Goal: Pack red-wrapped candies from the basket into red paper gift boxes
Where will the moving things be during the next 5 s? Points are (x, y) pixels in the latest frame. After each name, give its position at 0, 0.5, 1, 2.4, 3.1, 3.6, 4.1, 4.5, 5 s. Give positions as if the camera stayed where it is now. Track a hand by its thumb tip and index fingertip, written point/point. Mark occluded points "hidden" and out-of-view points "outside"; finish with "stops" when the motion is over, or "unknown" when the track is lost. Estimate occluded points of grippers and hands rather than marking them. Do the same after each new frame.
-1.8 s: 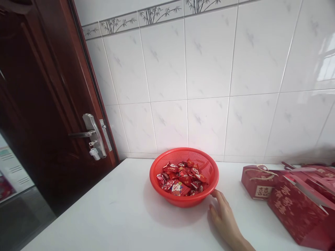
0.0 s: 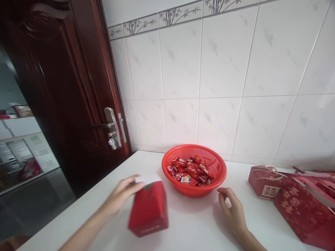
red paper gift box: (149, 208) (184, 229) (185, 230) (178, 237) (179, 224) (184, 220) (185, 220) (185, 220) (182, 225)
left hand: (145, 180)/(145, 183) (180, 181)/(174, 183) (182, 207)/(182, 221) (168, 228)/(187, 201) (173, 201)/(178, 197) (167, 198)/(177, 195) (177, 214)/(182, 199) (174, 207)/(180, 198) (172, 205)/(178, 206)
right hand: (222, 193)/(218, 194) (200, 207)/(193, 199) (196, 202)/(196, 206) (181, 248)/(181, 218) (199, 231)/(198, 221) (198, 224)/(194, 211) (198, 226)/(191, 203) (202, 212)/(193, 204) (197, 205)/(192, 204)

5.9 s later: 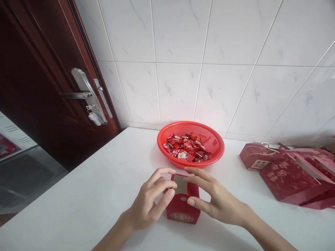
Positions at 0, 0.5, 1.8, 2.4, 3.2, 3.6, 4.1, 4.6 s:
left hand: (169, 189)/(176, 192) (165, 182)/(173, 182) (163, 175)/(170, 177) (166, 175)/(172, 176) (167, 177)/(173, 178) (167, 176)/(173, 177) (168, 175)/(173, 174) (170, 177)/(175, 175)
right hand: (187, 202)/(182, 183) (200, 165)/(196, 160) (203, 161)/(214, 173) (192, 157)/(193, 156) (184, 169)/(188, 160) (183, 167)/(189, 158) (184, 168)/(188, 159) (189, 165)/(189, 157)

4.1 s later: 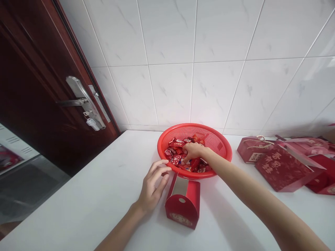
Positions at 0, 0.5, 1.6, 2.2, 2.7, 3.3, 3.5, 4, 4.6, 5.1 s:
handful of red-wrapped candies: hidden hidden hidden hidden hidden hidden hidden (184, 144) (180, 134) (175, 136)
left hand: (166, 174)/(171, 172) (167, 175)/(173, 173) (169, 174)/(175, 176) (171, 175)/(176, 180) (171, 175)/(176, 181) (171, 176)/(177, 180) (171, 175)/(177, 178) (171, 175)/(177, 179) (183, 142)/(179, 134) (182, 135)/(179, 137)
right hand: (183, 166)/(187, 157) (187, 163)/(187, 156) (189, 141)/(187, 140) (190, 155)/(185, 156) (187, 164)/(185, 158) (194, 154)/(193, 150) (194, 155)/(190, 153) (185, 148)/(187, 150) (179, 137)/(184, 141) (186, 129)/(189, 137)

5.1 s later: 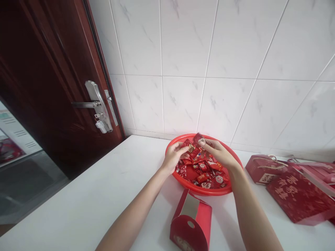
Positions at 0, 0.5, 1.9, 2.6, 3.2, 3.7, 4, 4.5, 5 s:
handful of red-wrapped candies: (184, 146) hidden (187, 143) (186, 146) (189, 148) (193, 149) stops
right hand: (198, 141)/(199, 149) (193, 152)/(191, 154) (195, 149)/(193, 150) (195, 147)/(199, 142) (192, 151)/(198, 146) (195, 146)/(198, 147) (203, 147)/(203, 152) (206, 174)/(197, 160) (202, 170)/(201, 170)

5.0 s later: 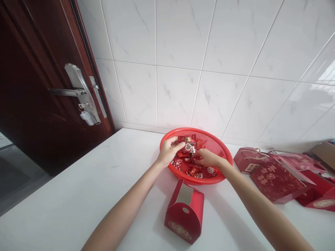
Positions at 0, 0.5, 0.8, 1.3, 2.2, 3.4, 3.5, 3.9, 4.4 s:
red and white wrapped candies: hidden hidden hidden hidden (202, 153) (200, 144) (199, 144) (199, 143) (202, 146)
right hand: (195, 163)/(194, 163) (196, 147)/(198, 148) (202, 140)/(201, 138) (190, 145)/(189, 143) (214, 167)/(201, 161) (203, 147)/(206, 149) (199, 147)/(204, 149) (198, 146)/(199, 137) (195, 149)/(196, 141)

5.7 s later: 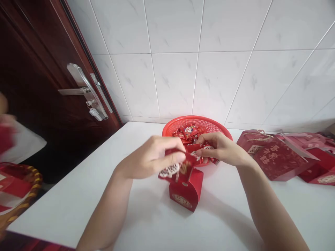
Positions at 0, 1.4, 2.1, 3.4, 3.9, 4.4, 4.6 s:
red paper gift box: (186, 190) (197, 195) (198, 192) (200, 193) (201, 194) (194, 194) (192, 190)
handful of red-wrapped candies: (177, 167) (170, 193) (188, 177) (193, 186) (194, 187) (187, 187) (187, 187)
red and white wrapped candies: (196, 153) (211, 184) hidden (200, 188) (198, 185) (197, 182) (197, 182)
left hand: (185, 152)/(184, 161) (179, 180)/(171, 186) (188, 161)/(179, 169) (195, 204)/(190, 184) (183, 188)/(182, 189) (169, 184)/(179, 182) (166, 181)/(174, 182)
right hand: (194, 155)/(200, 154) (194, 175)/(200, 177) unknown

